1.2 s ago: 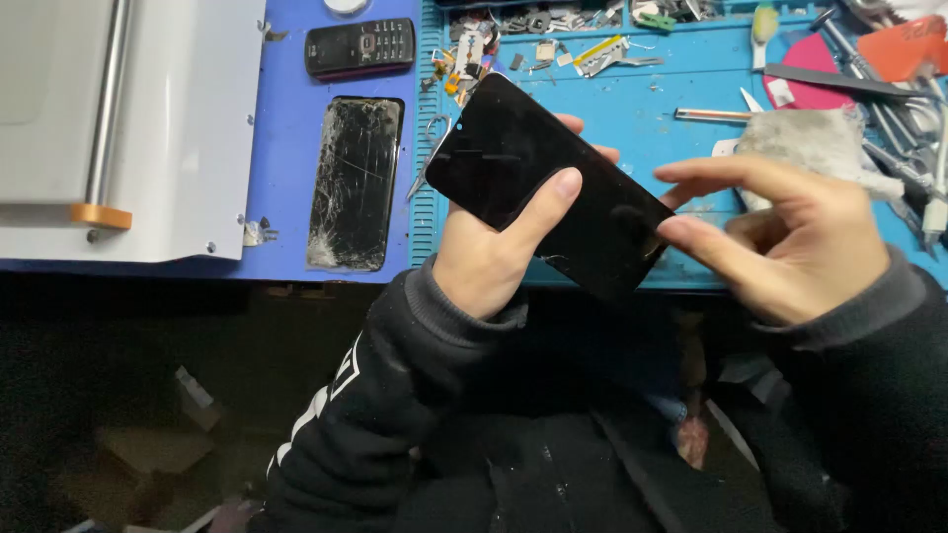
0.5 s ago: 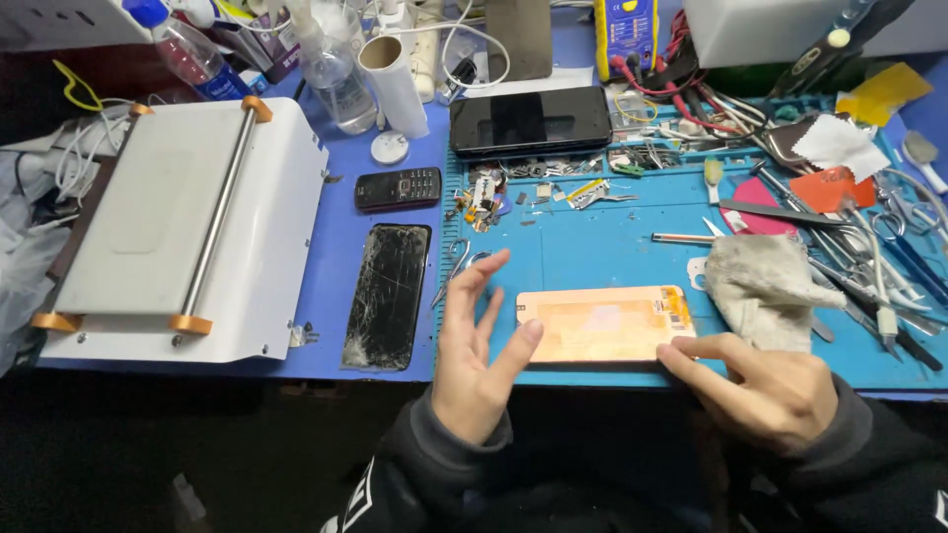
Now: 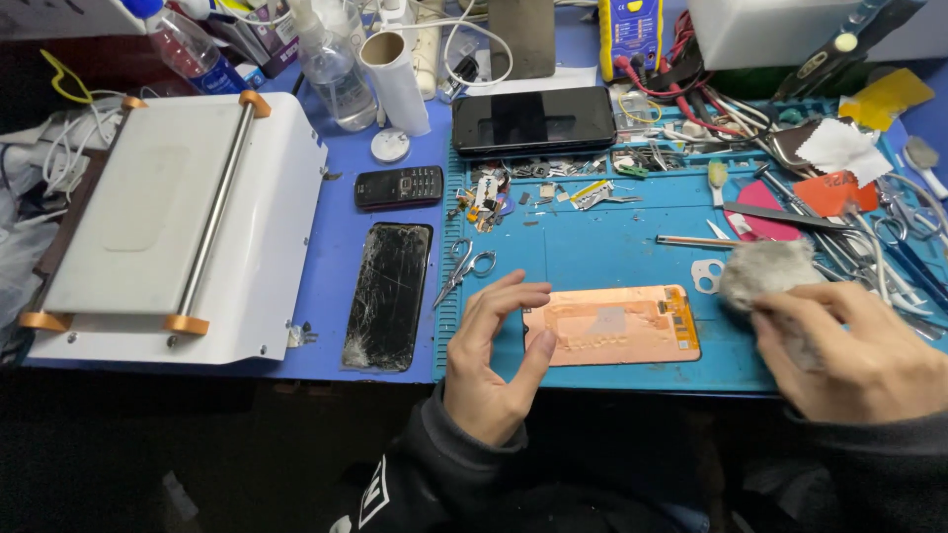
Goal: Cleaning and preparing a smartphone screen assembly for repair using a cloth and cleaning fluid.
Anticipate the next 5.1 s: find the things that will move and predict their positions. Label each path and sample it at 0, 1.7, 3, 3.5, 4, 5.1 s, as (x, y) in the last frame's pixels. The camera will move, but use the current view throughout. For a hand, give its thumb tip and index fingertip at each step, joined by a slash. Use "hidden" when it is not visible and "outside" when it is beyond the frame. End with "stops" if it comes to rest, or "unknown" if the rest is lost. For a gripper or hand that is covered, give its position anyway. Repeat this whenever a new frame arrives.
gray cleaning cloth: (773, 284) (421, 481) (403, 512) (358, 494) (390, 506) (655, 486)
clear spray bottle: (338, 77) hidden outside (446, 474) hidden (346, 175)
left hand: (549, 335)/(540, 299) (394, 464)/(388, 450) (312, 528)/(370, 477) (249, 491)/(327, 451) (303, 475)/(369, 467) (511, 405)/(503, 374)

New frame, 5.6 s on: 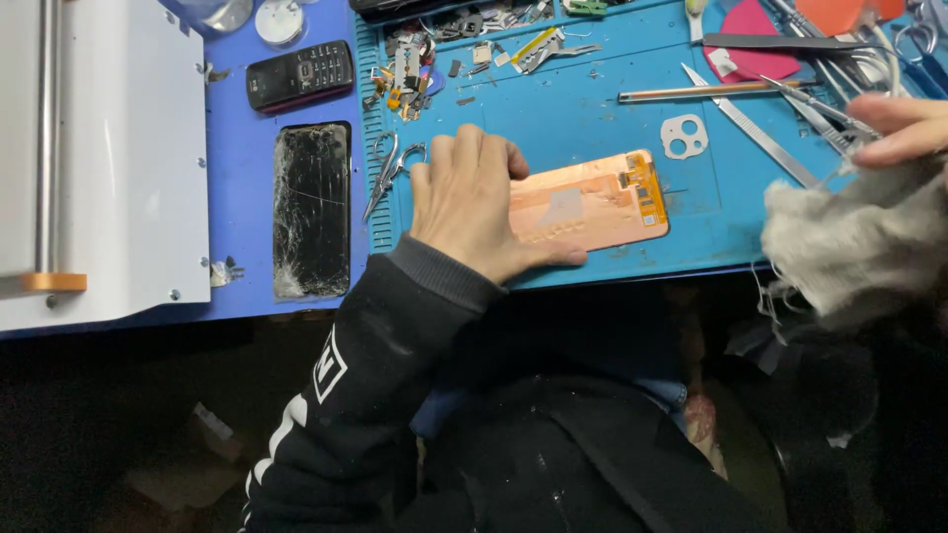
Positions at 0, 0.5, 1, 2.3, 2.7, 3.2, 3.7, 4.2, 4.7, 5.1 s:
copper-backed phone screen assembly: (578, 206) (595, 216) (543, 100) (521, 134) (526, 138) (531, 136) (516, 134) (489, 130) (508, 130) (474, 130)
gray cleaning cloth: (852, 244) (741, 176) (686, 227) (640, 229) (635, 244) (637, 245) (616, 250) (613, 260) (620, 236) (613, 261)
left hand: (578, 258)/(515, 170) (579, 259)/(550, 184) (530, 167)/(482, 94) (534, 152)/(515, 129) (536, 158)/(515, 125) (541, 157)/(518, 131) (548, 138)/(512, 84) (529, 132)/(490, 84) (523, 127)/(484, 85) (508, 122)/(468, 77)
right hand: (866, 197)/(872, 150) (670, 175)/(696, 136) (659, 132)/(696, 122) (641, 158)/(635, 158) (623, 176)/(619, 168) (616, 180)/(614, 173) (597, 165)/(593, 156) (588, 176)/(586, 167) (589, 160)/(588, 154) (582, 187)/(581, 183)

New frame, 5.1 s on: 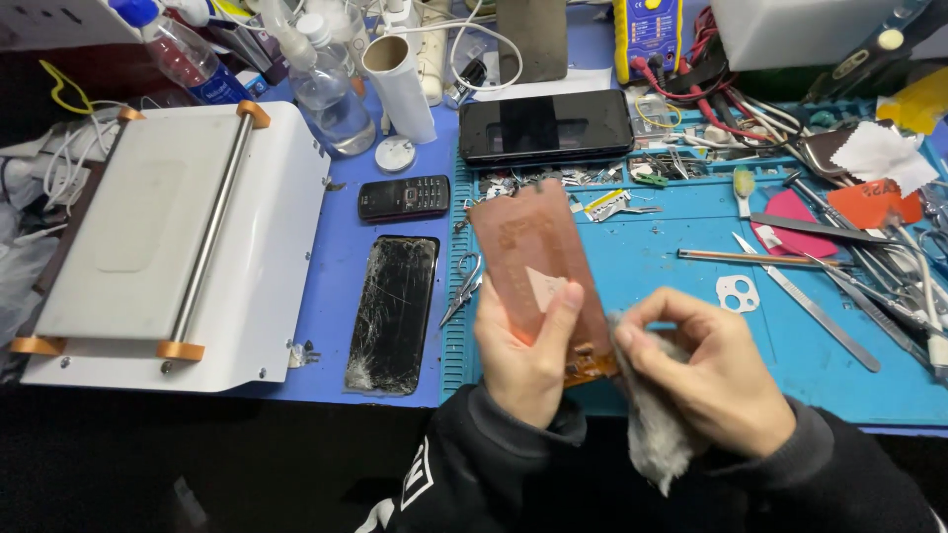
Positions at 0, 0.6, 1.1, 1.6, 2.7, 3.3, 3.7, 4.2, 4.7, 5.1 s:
copper-backed phone screen assembly: (542, 284) (529, 285) (556, 294) (551, 287) (544, 292) (587, 293) (603, 337) (581, 340) (612, 376) (609, 373)
gray cleaning cloth: (656, 412) (665, 408) (652, 386) (655, 397) (637, 396) (669, 335) (682, 370) (667, 403) (685, 344) (680, 351)
left hand: (578, 288)/(548, 251) (549, 293)/(527, 263) (586, 313)/(554, 281) (574, 302)/(545, 277) (568, 309)/(539, 280) (615, 313)/(586, 272) (613, 302)/(622, 291) (614, 310)/(619, 293) (632, 332)/(635, 300) (628, 328)/(634, 303)
right hand: (629, 341)/(627, 337) (647, 346)/(646, 335) (629, 322)/(637, 317) (626, 339)/(637, 338) (624, 332)/(634, 328) (653, 251)/(662, 251) (648, 290)/(657, 292) (648, 323)/(656, 315) (663, 284)/(675, 282) (655, 304)/(664, 301)

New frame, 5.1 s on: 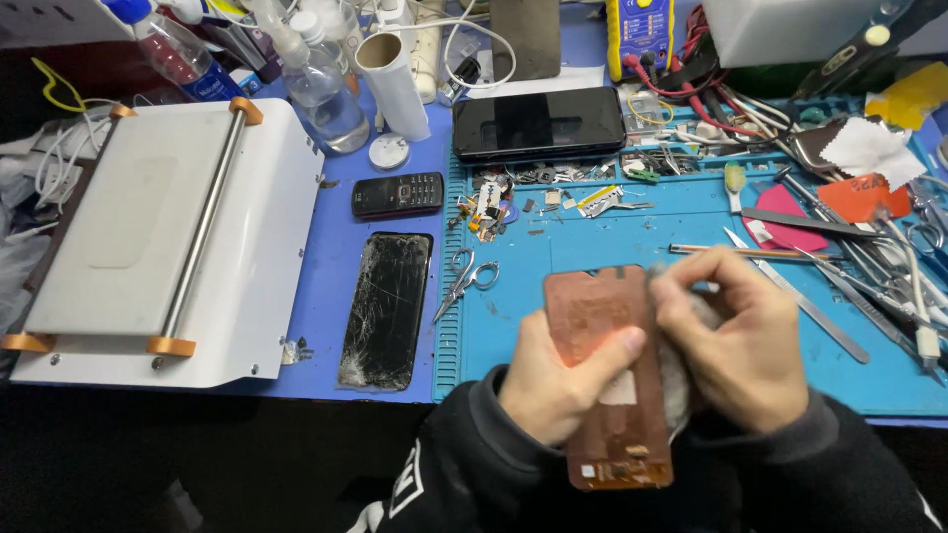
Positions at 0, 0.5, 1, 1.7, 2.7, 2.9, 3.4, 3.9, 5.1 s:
copper-backed phone screen assembly: (609, 378) (592, 369) (587, 367) (574, 359) (574, 370) (585, 385) (611, 458) (600, 472) (595, 479)
gray cleaning cloth: (678, 355) (673, 382) (667, 390) (662, 398) (672, 415) (667, 396) (682, 381) hidden (632, 406)
left hand: (628, 333)/(632, 308) (615, 329)/(620, 309) (618, 331)/(624, 308) (609, 329)/(610, 307) (584, 330)/(589, 314) (606, 350)/(610, 325) (638, 432)/(641, 402) (611, 457)/(626, 436) (608, 454)/(610, 423)
right hand: (653, 309)/(662, 306) (638, 325)/(654, 322) (638, 323)/(652, 321) (635, 335)/(650, 329) (649, 364)/(659, 359) (644, 336)/(655, 333) (673, 313)/(682, 312) unknown

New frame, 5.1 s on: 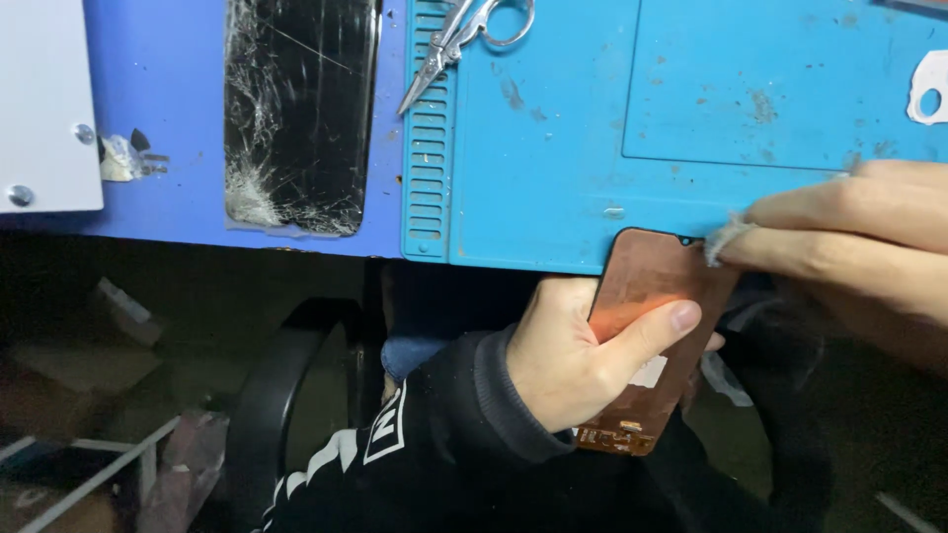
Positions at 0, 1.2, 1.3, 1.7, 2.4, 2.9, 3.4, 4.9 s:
copper-backed phone screen assembly: (652, 341) (663, 299) (661, 302) (666, 303) (666, 303) (666, 308) (655, 344) (640, 348)
gray cleaning cloth: (729, 241) (702, 219) (732, 220) (704, 224) (711, 223) (698, 224) (690, 226) (647, 227)
left hand: (683, 314)/(690, 265) (690, 302)/(742, 221) (691, 299)/(737, 218) (697, 299)/(739, 218) (695, 298)/(729, 230) (694, 302)/(732, 239) (682, 314)/(713, 261) (669, 306)/(684, 280)
right hand: (772, 284)/(710, 233) (766, 288)/(731, 216) (781, 288)/(744, 221) (767, 286)/(729, 220) (768, 295)/(727, 221) (769, 293)/(728, 222) (760, 297)/(711, 237) (686, 245)/(666, 212)

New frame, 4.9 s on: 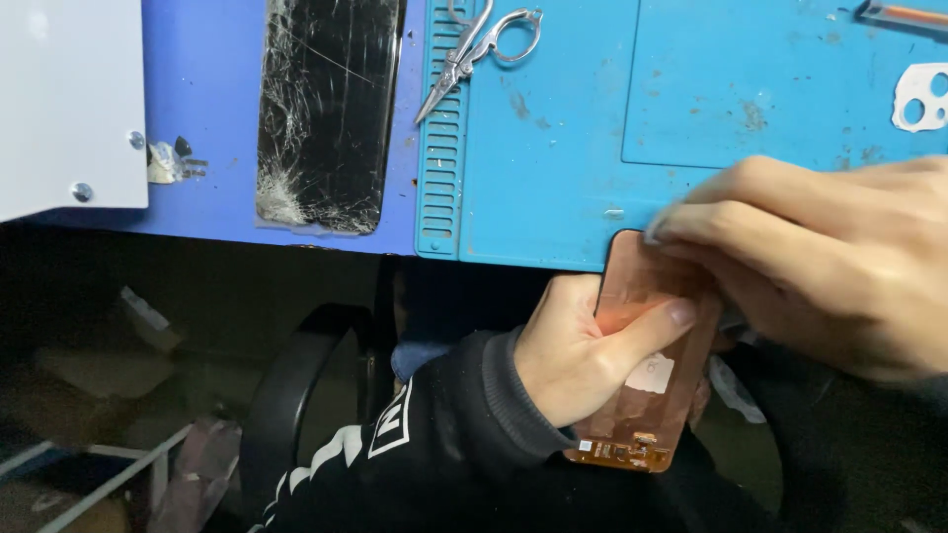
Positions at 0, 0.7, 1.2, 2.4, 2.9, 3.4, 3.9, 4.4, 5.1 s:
copper-backed phone screen assembly: (649, 352) (641, 357) (640, 363) (636, 361) (643, 352) (662, 294) (667, 298) stops
gray cleaning cloth: (659, 230) (623, 231) (604, 236) (589, 254) (644, 214) (665, 224) (660, 224) hidden hidden
left hand: (679, 310)/(694, 284) (678, 316)/(695, 296) (676, 322)/(691, 289) (684, 322)/(700, 296) (696, 317)/(709, 287) (703, 302)/(722, 197) (706, 314)/(726, 212) (713, 313)/(745, 220) (705, 320)/(736, 227)
right hand: (698, 249)/(679, 215) (683, 259)/(629, 224) (682, 282)/(624, 221) (677, 296)/(606, 239) (712, 272)/(652, 207) (724, 296)/(675, 221) (724, 287)/(672, 222) (724, 289)/(685, 222) (730, 293)/(695, 235)

